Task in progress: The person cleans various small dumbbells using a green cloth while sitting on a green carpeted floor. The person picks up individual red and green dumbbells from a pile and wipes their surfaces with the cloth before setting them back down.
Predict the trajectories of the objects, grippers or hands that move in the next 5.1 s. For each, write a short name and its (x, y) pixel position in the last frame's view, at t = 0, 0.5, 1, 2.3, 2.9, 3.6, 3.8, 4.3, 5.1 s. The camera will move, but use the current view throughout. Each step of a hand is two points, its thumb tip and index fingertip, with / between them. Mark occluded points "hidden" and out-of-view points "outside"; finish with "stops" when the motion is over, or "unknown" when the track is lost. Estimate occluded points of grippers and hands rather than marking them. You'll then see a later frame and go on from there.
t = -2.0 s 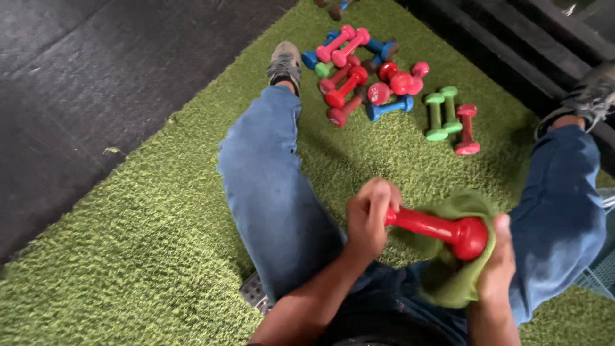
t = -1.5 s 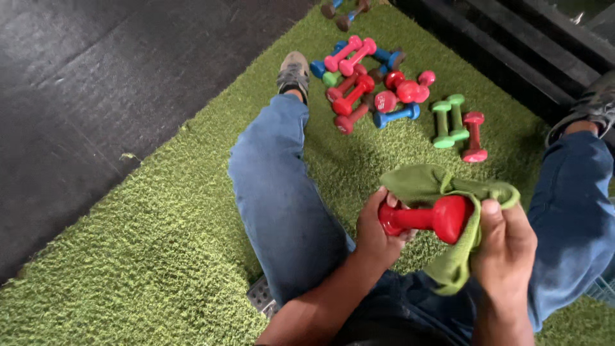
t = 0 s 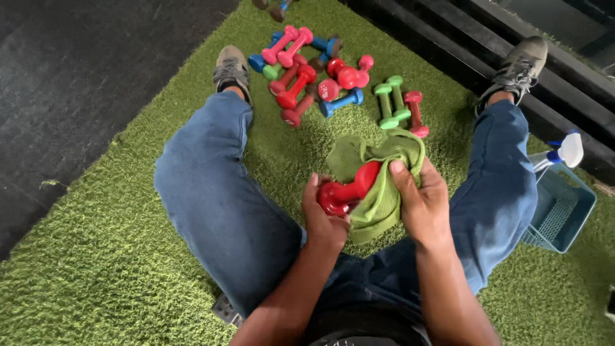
red dumbbell: (350, 191) (348, 197) (359, 194) (424, 69) (448, 79) (446, 76) (446, 76) (404, 88) (353, 121)
green cleaning cloth: (381, 183) (379, 190) (384, 212) (433, 114) (409, 136) (420, 96) (419, 99) (395, 130) (420, 115)
left hand: (315, 179)/(329, 184) (317, 181)/(325, 191) (325, 179)/(332, 184) (458, 41)/(436, 51) (521, 69)/(492, 35) (428, 161)/(426, 155) (386, 129)/(388, 132) (368, 119)/(364, 103) (325, 126)/(329, 131)
right hand: (392, 162)/(385, 168) (380, 170)/(374, 177) (392, 175)/(377, 187) (463, 90)/(430, 90) (439, 105)/(424, 111) (435, 90)/(424, 87) (438, 81)/(423, 79) (405, 112)/(404, 101) (470, 88)/(423, 81)

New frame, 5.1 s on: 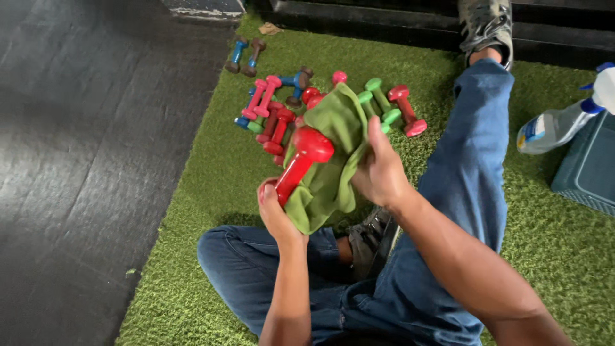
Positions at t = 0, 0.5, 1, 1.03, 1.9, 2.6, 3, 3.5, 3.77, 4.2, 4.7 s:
red dumbbell: (297, 170) (293, 201) (302, 226) (303, 229) (291, 221) (299, 215) (293, 216) (292, 209) (302, 223) (288, 230) (300, 220)
green cleaning cloth: (332, 159) (317, 206) (330, 228) (331, 234) (340, 232) (330, 225) (321, 202) (329, 199) (318, 199) (310, 195) (336, 249)
left hand: (268, 189)/(279, 188) (289, 224)/(266, 202) (297, 242)/(281, 227) (304, 246)/(285, 230) (253, 227)/(260, 224) (270, 215)/(280, 223) (266, 216)/(275, 223) (257, 217)/(263, 223) (300, 239)/(296, 236) (264, 213)/(268, 219) (268, 203)/(275, 211)
right hand: (364, 117)/(327, 123) (325, 158)/(319, 160) (326, 196)/(318, 189) (324, 195)/(317, 190) (337, 201)/(319, 191) (323, 198)/(311, 185) (322, 205)/(311, 183) (325, 189)/(315, 172) (320, 193)/(313, 181) (322, 227)/(323, 238) (331, 190)/(308, 206)

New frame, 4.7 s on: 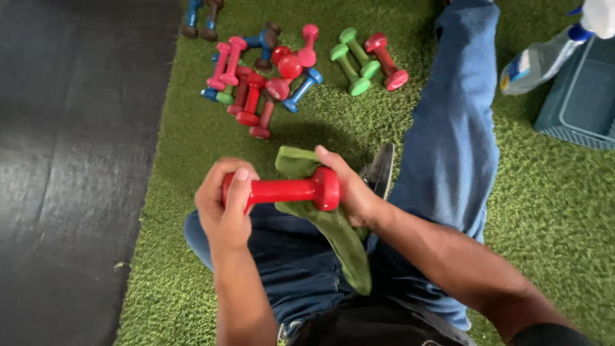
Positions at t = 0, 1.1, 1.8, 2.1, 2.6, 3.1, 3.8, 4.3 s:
red dumbbell: (283, 190) (271, 164) (307, 170) (316, 203) (307, 205) (302, 207) stops
green cleaning cloth: (325, 216) (320, 130) (321, 111) (289, 146) (302, 157) (296, 162) stops
left hand: (244, 175)/(254, 184) (231, 180)/(238, 185) (288, 194)/(294, 191) (343, 208)/(336, 192) (327, 214)/(326, 213) (321, 218)/(320, 215) (317, 216)/(314, 210) (315, 218)/(314, 214)
right hand: (313, 154)/(291, 175) (322, 156)/(310, 139) (332, 145)/(316, 128) (305, 179)/(292, 170) (307, 184)/(294, 155) (304, 180)/(288, 164) (303, 185)/(290, 162) (310, 185)/(293, 161)

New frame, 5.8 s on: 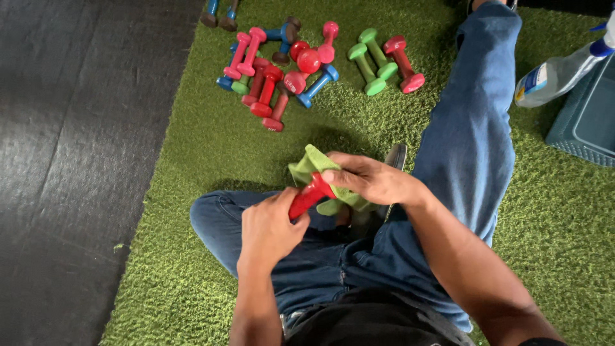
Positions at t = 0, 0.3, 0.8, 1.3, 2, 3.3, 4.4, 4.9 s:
red dumbbell: (304, 200) (304, 199) (317, 206) (321, 201) (308, 188) (296, 195) (302, 183) (301, 183)
green cleaning cloth: (322, 173) (315, 174) (314, 171) (327, 165) (306, 164) (290, 181) (303, 175) (303, 175)
left hand: (304, 219)/(301, 201) (302, 215)/(299, 198) (327, 225)/(322, 214) (331, 205)/(339, 204) (322, 194)/(317, 203) (317, 184)/(312, 185) (320, 186)/(315, 188) (319, 186)/(315, 191)
right hand: (325, 177)/(314, 180) (317, 178)/(312, 173) (320, 183)/(317, 182) (324, 153)/(316, 167) (306, 174)/(306, 172) (295, 185)/(291, 172) (302, 170)/(310, 163) (305, 173)/(310, 164)

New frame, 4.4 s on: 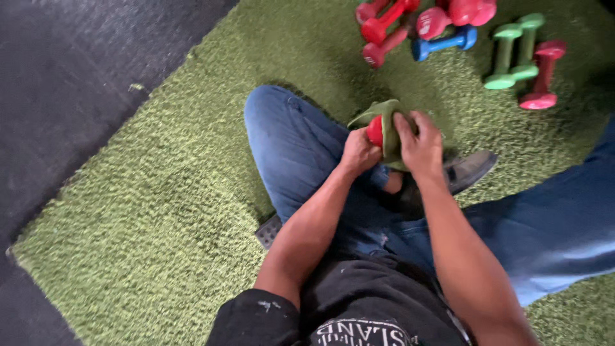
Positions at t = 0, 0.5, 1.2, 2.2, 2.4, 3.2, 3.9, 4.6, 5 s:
green cleaning cloth: (388, 127) (389, 126) (384, 125) (395, 125) (389, 119) (394, 123) (399, 111) (406, 141) (412, 148)
left hand: (394, 147)/(385, 146) (391, 146)/(381, 148) (394, 151)/(384, 152) (392, 149)/(385, 148) (396, 149)/(385, 134) (390, 159)/(382, 118) (353, 106)/(350, 106) (405, 124)/(410, 121) (416, 135)/(426, 131)
right hand: (395, 121)/(402, 119) (395, 126)/(401, 119) (376, 138)/(389, 121) (388, 149)/(391, 141) (390, 125)/(394, 109) (379, 162)/(375, 153) (358, 133)/(362, 127) (388, 134)/(388, 132) (376, 141)/(377, 142)

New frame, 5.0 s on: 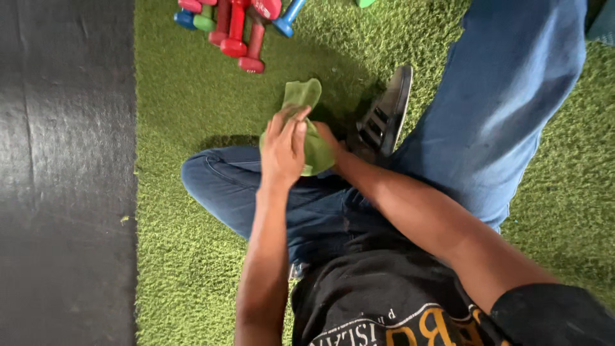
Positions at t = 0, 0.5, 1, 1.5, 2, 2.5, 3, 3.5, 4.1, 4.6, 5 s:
red dumbbell: hidden hidden hidden hidden (333, 114) (340, 122) (348, 131) (340, 135) (343, 138) (344, 133) (357, 117)
green cleaning cloth: (307, 136) (298, 132) (358, 137) (349, 140) (348, 130) (337, 124) (339, 130) (332, 121) (334, 136) (336, 135) (338, 124)
left hand: (300, 125)/(309, 112) (299, 129)/(276, 100) (361, 129)/(352, 83) (337, 131)/(336, 103) (350, 139)/(336, 96) (338, 127)/(328, 117) (346, 140)/(336, 100) (322, 136)/(323, 114) (335, 133)/(337, 116) (340, 119)/(340, 104) (335, 142)/(319, 99)
right hand: (292, 141)/(294, 141) (288, 149)/(293, 147) (341, 149)/(349, 147) (331, 150)/(342, 147) (328, 152)/(343, 148) (324, 154)/(343, 147) (328, 149)/(349, 145) (321, 157)/(341, 146) (324, 154)/(344, 146) (326, 162)/(338, 147) (329, 146)/(340, 143)

